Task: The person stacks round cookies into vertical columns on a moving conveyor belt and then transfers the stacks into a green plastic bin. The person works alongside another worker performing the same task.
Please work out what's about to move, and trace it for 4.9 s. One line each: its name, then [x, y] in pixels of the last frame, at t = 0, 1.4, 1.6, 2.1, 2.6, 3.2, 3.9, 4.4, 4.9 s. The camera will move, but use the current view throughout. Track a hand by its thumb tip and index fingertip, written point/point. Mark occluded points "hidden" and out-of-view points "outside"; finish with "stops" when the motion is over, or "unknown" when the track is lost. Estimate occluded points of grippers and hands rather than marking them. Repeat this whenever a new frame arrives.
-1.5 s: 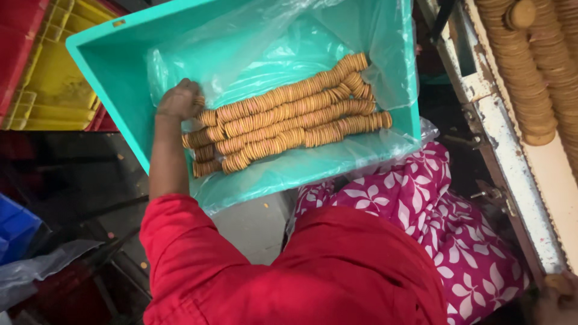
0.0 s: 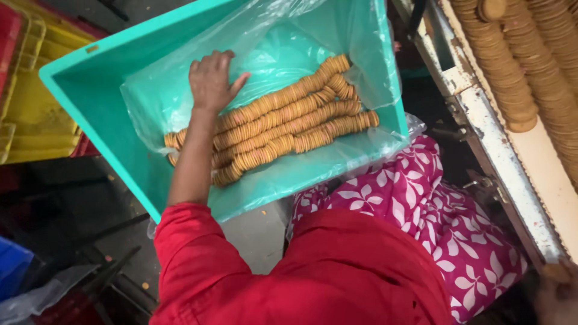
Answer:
short stack of round cookies: hidden hidden hidden outside outside [567, 248] outside outside outside
left hand: [247, 76]/[235, 58] [273, 45]/[259, 37] [370, 75]/[368, 61] outside outside [527, 218]/[569, 213] outside outside outside
right hand: [543, 259]/[555, 253] [561, 288]/outside [559, 299]/outside outside outside [554, 266]/outside outside outside outside

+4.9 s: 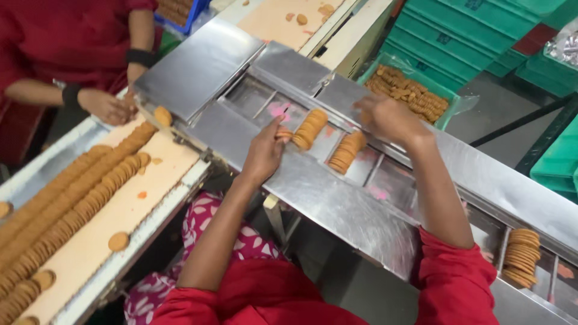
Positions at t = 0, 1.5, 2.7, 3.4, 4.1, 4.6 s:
short stack of round cookies: hidden [77, 203] [297, 144] [303, 147] hidden hidden
small bunch of round cookies: [284, 135] hidden [91, 260] [93, 253] [70, 272] [85, 256]
left hand: [286, 141]/[280, 117] [88, 257]/[78, 250] [96, 259]/[86, 258] [103, 253]/[92, 251] [82, 267]/[68, 264] [86, 268]/[70, 265]
right hand: [363, 122]/[350, 104] [90, 222]/[70, 204] [312, 151]/[300, 130] [281, 100]/[267, 83] [110, 199]/[108, 195] [82, 244]/[83, 219]

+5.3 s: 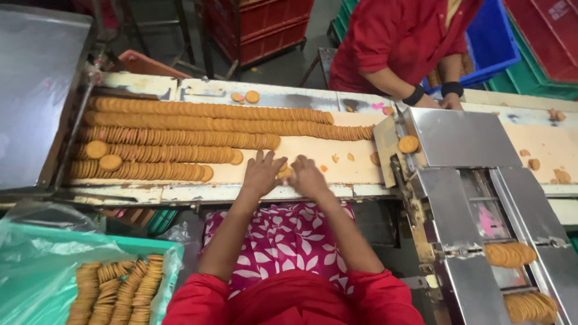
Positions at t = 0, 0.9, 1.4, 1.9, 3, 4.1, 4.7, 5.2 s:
small bunch of round cookies: [284, 171] [434, 162] outside outside hidden hidden hidden hidden
long stack of round cookies: [122, 171] hidden hidden hidden [158, 166] [173, 172] [198, 224] [123, 311]
left hand: [283, 181]/[283, 158] [420, 179]/[432, 157] outside [403, 301]/[424, 284] [123, 170]/[119, 154] [154, 180]/[152, 153] [183, 239]/[167, 229] outside
right hand: [291, 176]/[294, 164] [427, 175]/[434, 168] outside outside [182, 181]/[182, 155] [190, 182]/[189, 158] [214, 232]/[198, 212] [136, 296]/[108, 300]

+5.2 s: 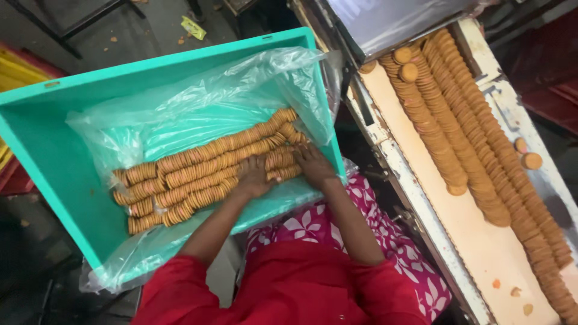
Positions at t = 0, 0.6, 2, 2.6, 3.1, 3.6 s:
stack of round sandwich cookies: [443, 158] [443, 158] [456, 154] [437, 163] stops
left hand: [276, 180]/[260, 153] [258, 181]/[254, 174] [460, 123]/[465, 117] [433, 146]/[449, 137] [427, 171]/[453, 152] [436, 163]/[456, 145]
right hand: [300, 167]/[290, 149] [374, 212]/[379, 193] [489, 214]/[512, 214] [457, 191]/[487, 180] [444, 185]/[477, 174] [442, 179]/[464, 168]

